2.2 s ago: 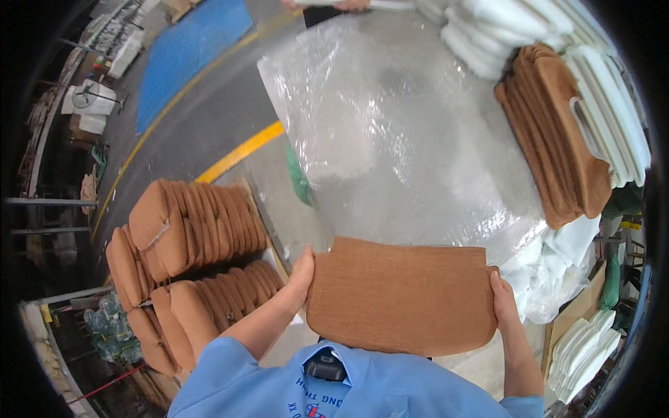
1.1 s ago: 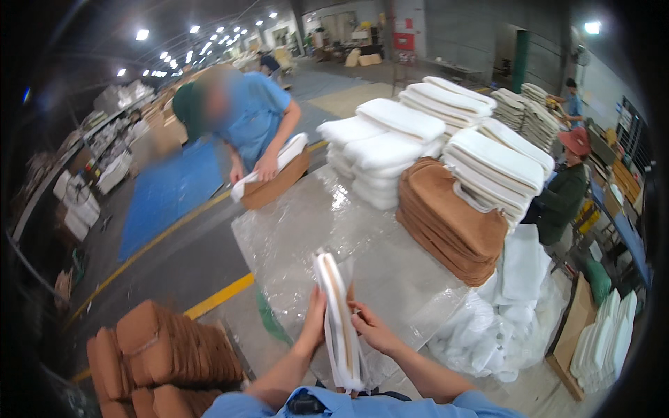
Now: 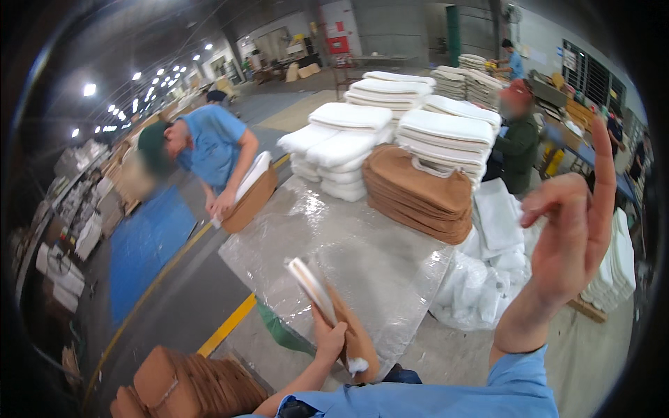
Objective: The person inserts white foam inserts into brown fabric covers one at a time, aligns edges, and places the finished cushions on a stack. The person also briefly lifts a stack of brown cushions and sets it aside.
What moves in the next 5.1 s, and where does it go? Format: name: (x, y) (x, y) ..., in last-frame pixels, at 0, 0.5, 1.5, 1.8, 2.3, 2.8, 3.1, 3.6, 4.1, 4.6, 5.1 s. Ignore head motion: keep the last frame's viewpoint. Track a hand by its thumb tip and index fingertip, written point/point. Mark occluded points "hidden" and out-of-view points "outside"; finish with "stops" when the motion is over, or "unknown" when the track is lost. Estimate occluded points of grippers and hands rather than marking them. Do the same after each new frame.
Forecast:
brown cushion cover with white foam insert: (337, 322) (338, 305) (335, 324) (336, 318) (331, 307) (330, 299) (329, 298) (327, 304) (334, 307) (346, 300) (349, 306)
left hand: (344, 322)/(315, 298) (353, 320)/(322, 297) (286, 255)/(294, 254) (286, 257)/(293, 257) (290, 263)/(290, 265) (284, 227)/(288, 232) (319, 218)/(327, 227) (308, 224)/(312, 226) (306, 345)/(316, 350) (343, 340)/(351, 333) (328, 336)/(349, 332)
right hand: (553, 208)/(559, 137) (353, 232)/(348, 232) (291, 249)/(291, 251) (294, 250)/(293, 255) (295, 250)/(292, 251) (294, 249)/(295, 252) (297, 248)/(294, 252) (294, 257)/(293, 259) (302, 245)/(301, 248) (318, 240)/(316, 247) (319, 240)/(316, 246)

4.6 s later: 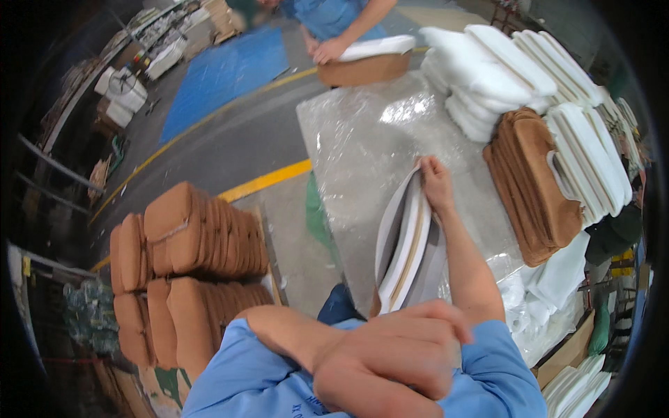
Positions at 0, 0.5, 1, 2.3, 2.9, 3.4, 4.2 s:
left hand: outside/(421, 412) outside/(420, 410) (380, 414)/(401, 413) (401, 384)/(392, 369) (359, 301)/(360, 299) (364, 322)/(373, 300) (403, 168)/(403, 161)

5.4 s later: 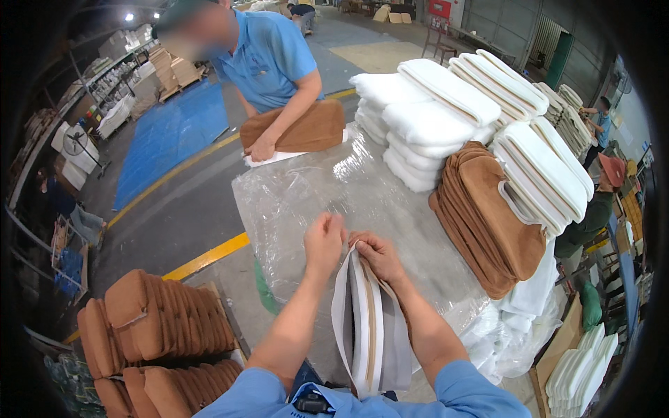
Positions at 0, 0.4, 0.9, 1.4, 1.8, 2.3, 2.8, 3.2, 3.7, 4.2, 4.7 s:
brown cushion cover with white foam insert: (367, 319) (366, 321) (365, 320) (387, 320) (414, 328) (397, 354) (383, 341) (363, 355) (360, 377) (368, 377) (367, 367)
left hand: (341, 216)/(343, 223) (390, 200)/(399, 220) (346, 221)/(362, 227) (380, 223)/(388, 227) (422, 328)/(433, 305) (329, 353)/(330, 347) (288, 309)/(307, 305) (267, 335)/(282, 338) (331, 354)/(327, 349) (366, 353)/(358, 345) (352, 351)/(343, 343)
right hand: (356, 243)/(349, 243) (357, 246)/(351, 249) (365, 249)/(357, 254) (420, 313)/(401, 309) (449, 317)/(442, 310) (433, 381)/(432, 379) (474, 331)/(454, 328) (455, 348)/(442, 350) (401, 354)/(405, 341) (396, 347)/(398, 343) (399, 349)/(404, 340)

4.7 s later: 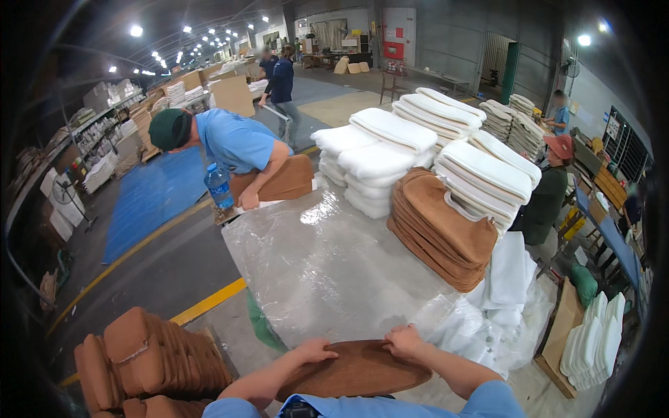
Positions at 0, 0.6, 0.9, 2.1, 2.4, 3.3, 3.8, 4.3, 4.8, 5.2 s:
brown cushion cover with white foam insert: (358, 369) (354, 365) (355, 367) (353, 374) (356, 373) (345, 373) (339, 368) (344, 365) (336, 358) (328, 360)
left hand: (340, 354)/(332, 350) (331, 343)/(324, 348) (328, 339)/(322, 345) (321, 337)/(318, 344) (314, 338)/(307, 344) (311, 343)/(306, 348) (297, 365)/(289, 359) (293, 361)/(294, 357) (295, 359)/(298, 359) (293, 359)/(296, 362)
right hand: (383, 347)/(387, 340) (385, 326)/(380, 329) (384, 326)/(380, 331) (379, 329)/(382, 339) (385, 328)/(387, 334) (360, 346)/(358, 342) (368, 363)/(361, 358) (415, 337)/(412, 341) (407, 338)/(409, 339) (404, 337)/(406, 338)

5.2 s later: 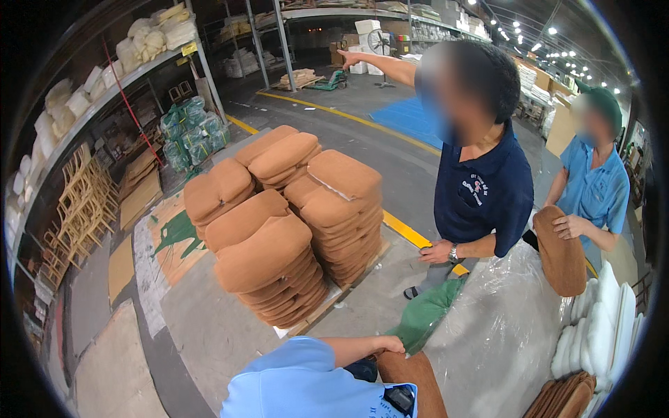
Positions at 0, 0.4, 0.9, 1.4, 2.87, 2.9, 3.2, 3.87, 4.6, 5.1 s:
brown cushion cover with white foam insert: (413, 384) (415, 385) (420, 389) (423, 387) (427, 401) (426, 404) (425, 404) (418, 412) outside (422, 394)
left hand: (410, 355)/(405, 356) (412, 353)/(403, 352) (414, 367)/(403, 368) (410, 384)/(406, 380) (408, 383)/(405, 381) (408, 383)/(406, 380) (414, 380)/(408, 378) (414, 363)/(405, 359) (478, 337)/(471, 366) (443, 370)/(431, 368)
right hand: outside outside outside outside outside outside outside outside outside (406, 415)/(435, 395)

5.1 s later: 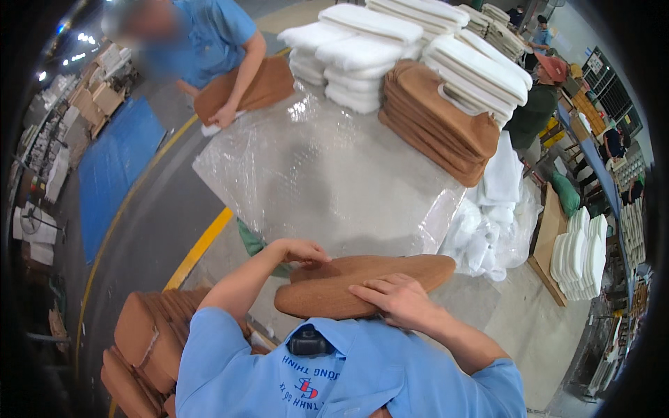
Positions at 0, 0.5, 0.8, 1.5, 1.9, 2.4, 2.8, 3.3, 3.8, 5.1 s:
brown cushion cover with white foam insert: (361, 285) (367, 297) (367, 290) (368, 284) (372, 284) (375, 281) (377, 283) (381, 282) (366, 287) (372, 280)
left hand: (336, 255)/(334, 265) (356, 278)/(343, 267) (346, 279)/(332, 271) (350, 266)/(347, 257) (351, 271)/(351, 262) (351, 262)/(341, 264) (358, 263)/(349, 260) (365, 256)/(360, 249) (355, 267)/(349, 263) (355, 249)/(349, 251)
right hand: (384, 310)/(361, 286) (397, 269)/(403, 257) (405, 272)/(414, 267) (409, 273)/(417, 260) (409, 274)/(414, 253) (413, 272)/(420, 256) (410, 272)/(413, 248) (389, 260)/(392, 245) (379, 257)/(383, 258) (392, 243)/(398, 247)

